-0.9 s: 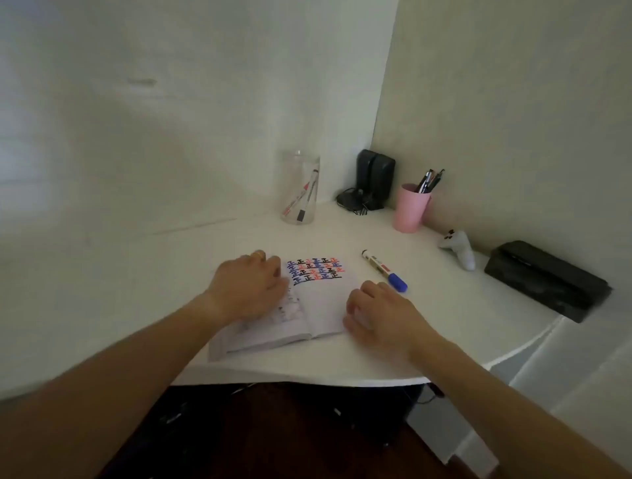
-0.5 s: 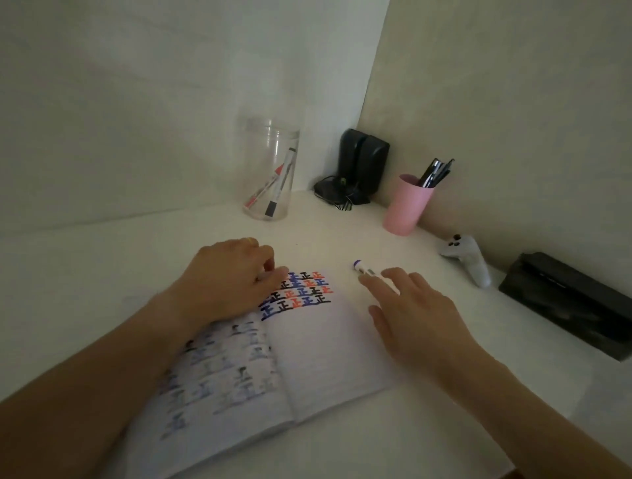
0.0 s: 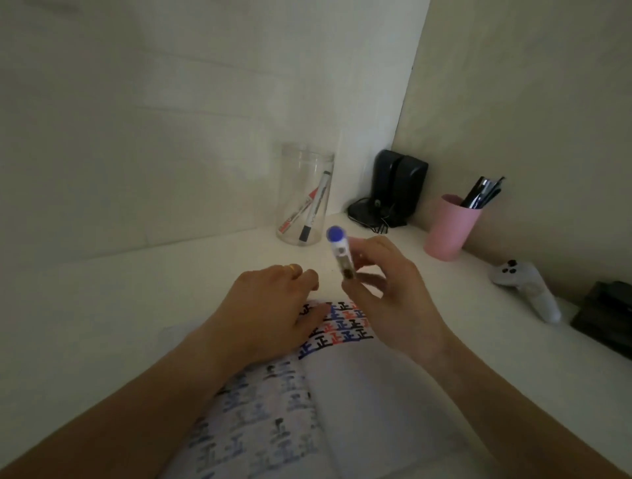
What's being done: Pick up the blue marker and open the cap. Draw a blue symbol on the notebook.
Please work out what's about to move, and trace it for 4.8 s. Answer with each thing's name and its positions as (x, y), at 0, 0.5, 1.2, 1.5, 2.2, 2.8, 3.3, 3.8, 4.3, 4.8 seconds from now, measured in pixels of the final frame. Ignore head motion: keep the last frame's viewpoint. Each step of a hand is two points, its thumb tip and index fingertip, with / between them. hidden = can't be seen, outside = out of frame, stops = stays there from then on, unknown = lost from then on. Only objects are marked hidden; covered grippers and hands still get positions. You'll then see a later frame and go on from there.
white marker with blue end: (345, 261) (381, 269) (386, 262) (434, 250) (431, 287) (422, 299) (423, 298) (425, 296) (422, 300) (427, 294)
blue marker cap: (387, 313) (343, 287) (366, 288) (347, 281) (320, 317) stops
left hand: (335, 303)/(322, 283) (354, 295)/(340, 287) (361, 287)/(355, 310) (351, 288)/(325, 287) (335, 326)/(325, 309) stops
right hand: (349, 282)/(335, 246) (364, 261)/(351, 290) (373, 254)/(359, 277) (421, 243)/(413, 257) (394, 298)/(393, 302) (382, 315)/(384, 319) (387, 317)/(387, 321) (391, 315)/(393, 319) (387, 322)/(388, 324) (391, 320)/(396, 323)

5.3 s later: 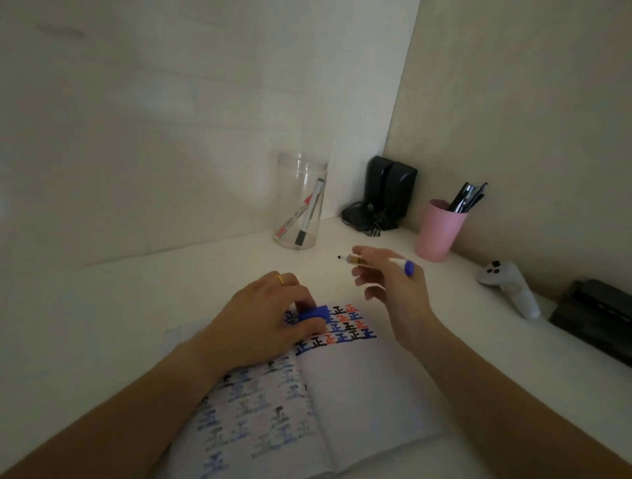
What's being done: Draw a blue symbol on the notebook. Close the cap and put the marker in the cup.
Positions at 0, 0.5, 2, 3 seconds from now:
white marker with blue end: (376, 263) (360, 276) (354, 323) (292, 195)
blue marker cap: (314, 314) (295, 280) (337, 284) (303, 175)
left hand: (328, 320)/(319, 307) (304, 289)/(302, 276) (288, 288)/(282, 289) (284, 280)/(273, 290)
right hand: (363, 255)/(355, 253) (353, 274)/(348, 270) (342, 299)/(328, 267) (314, 152)/(311, 150)

